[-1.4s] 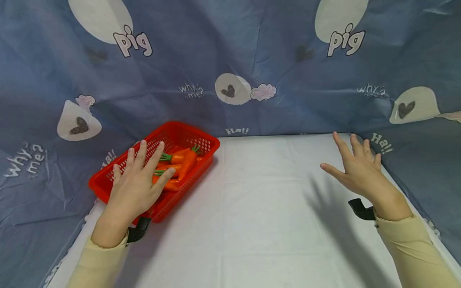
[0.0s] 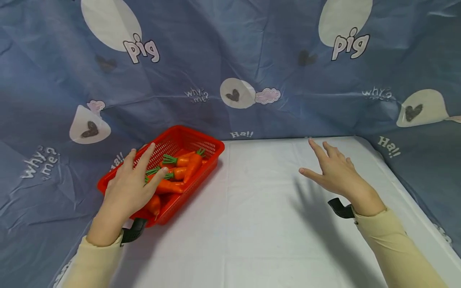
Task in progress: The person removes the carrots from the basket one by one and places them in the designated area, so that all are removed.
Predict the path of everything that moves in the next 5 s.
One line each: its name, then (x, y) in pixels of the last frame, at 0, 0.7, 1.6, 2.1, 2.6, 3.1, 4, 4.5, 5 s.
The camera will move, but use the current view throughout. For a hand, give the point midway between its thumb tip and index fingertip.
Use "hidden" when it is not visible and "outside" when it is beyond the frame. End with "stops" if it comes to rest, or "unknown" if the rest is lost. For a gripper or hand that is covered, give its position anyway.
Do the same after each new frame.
orange toy carrot with green top: (166, 186) (166, 186) (166, 186) (166, 186) (166, 186) (166, 186) (166, 186) (157, 182) (159, 182)
left hand: (157, 158) (121, 160) (94, 179) (98, 187) (103, 193) (104, 196) (105, 195) stops
right hand: (299, 154) (265, 154) (223, 155) (199, 161) (180, 165) (169, 171) (161, 179) (161, 182) (163, 184)

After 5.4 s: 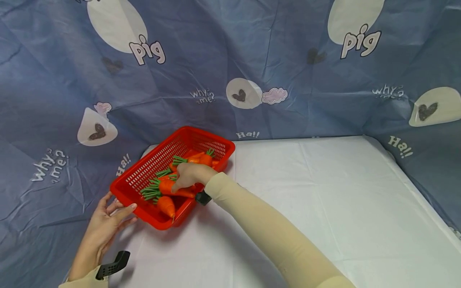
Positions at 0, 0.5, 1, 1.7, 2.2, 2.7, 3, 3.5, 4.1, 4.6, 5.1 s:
orange toy carrot with green top: (173, 189) (174, 187) (176, 186) (188, 171) (209, 161) (233, 160) (248, 162) (266, 168) (274, 177) (273, 180) (271, 180)
right hand: (172, 186) (176, 184) (178, 183) (187, 172) (208, 162) (231, 162) (244, 165) (262, 170) (270, 178) stops

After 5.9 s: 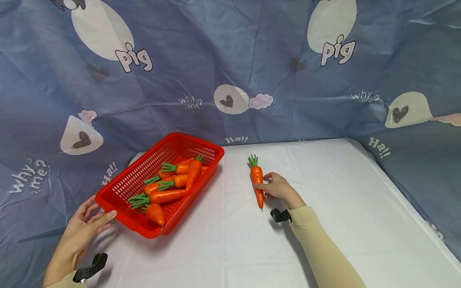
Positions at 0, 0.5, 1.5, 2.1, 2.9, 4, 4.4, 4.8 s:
right hand: (255, 183) (256, 182) (232, 163) (212, 154) (196, 156) (186, 165) (186, 167) (186, 169)

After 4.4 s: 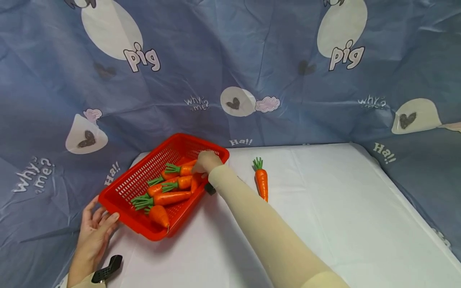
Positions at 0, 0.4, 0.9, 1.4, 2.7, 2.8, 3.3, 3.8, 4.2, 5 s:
orange toy carrot with green top: (196, 178) (195, 178) (198, 178) (197, 177) (196, 173) (197, 173) (200, 170) (206, 167) (213, 165) (225, 166)
right hand: (191, 169) (191, 170) (193, 172) (194, 172) (192, 166) (192, 166) (197, 167) (201, 162) (208, 163) (220, 160)

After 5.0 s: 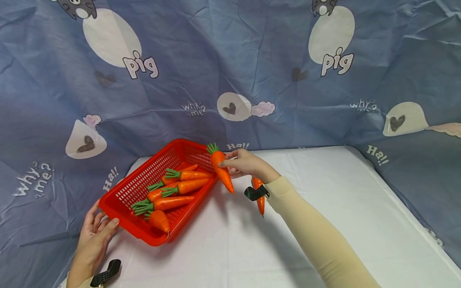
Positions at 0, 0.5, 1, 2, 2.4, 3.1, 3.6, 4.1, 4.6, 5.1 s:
orange toy carrot with green top: (222, 169) (229, 171) (236, 168) (250, 172) (259, 174) (270, 178) (275, 181) (275, 186) stops
right hand: (217, 163) (224, 164) (231, 162) (246, 166) (255, 168) (266, 171) (272, 175) (271, 180) stops

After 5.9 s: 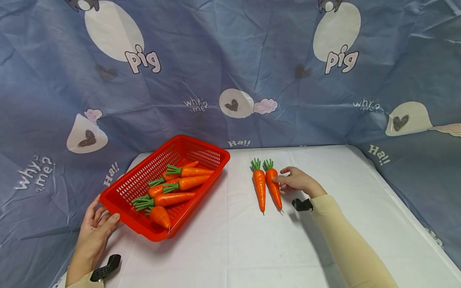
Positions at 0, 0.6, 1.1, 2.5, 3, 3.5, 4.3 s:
right hand: (272, 177) (265, 161) (234, 156) (165, 189) (154, 206) (154, 213) (154, 214)

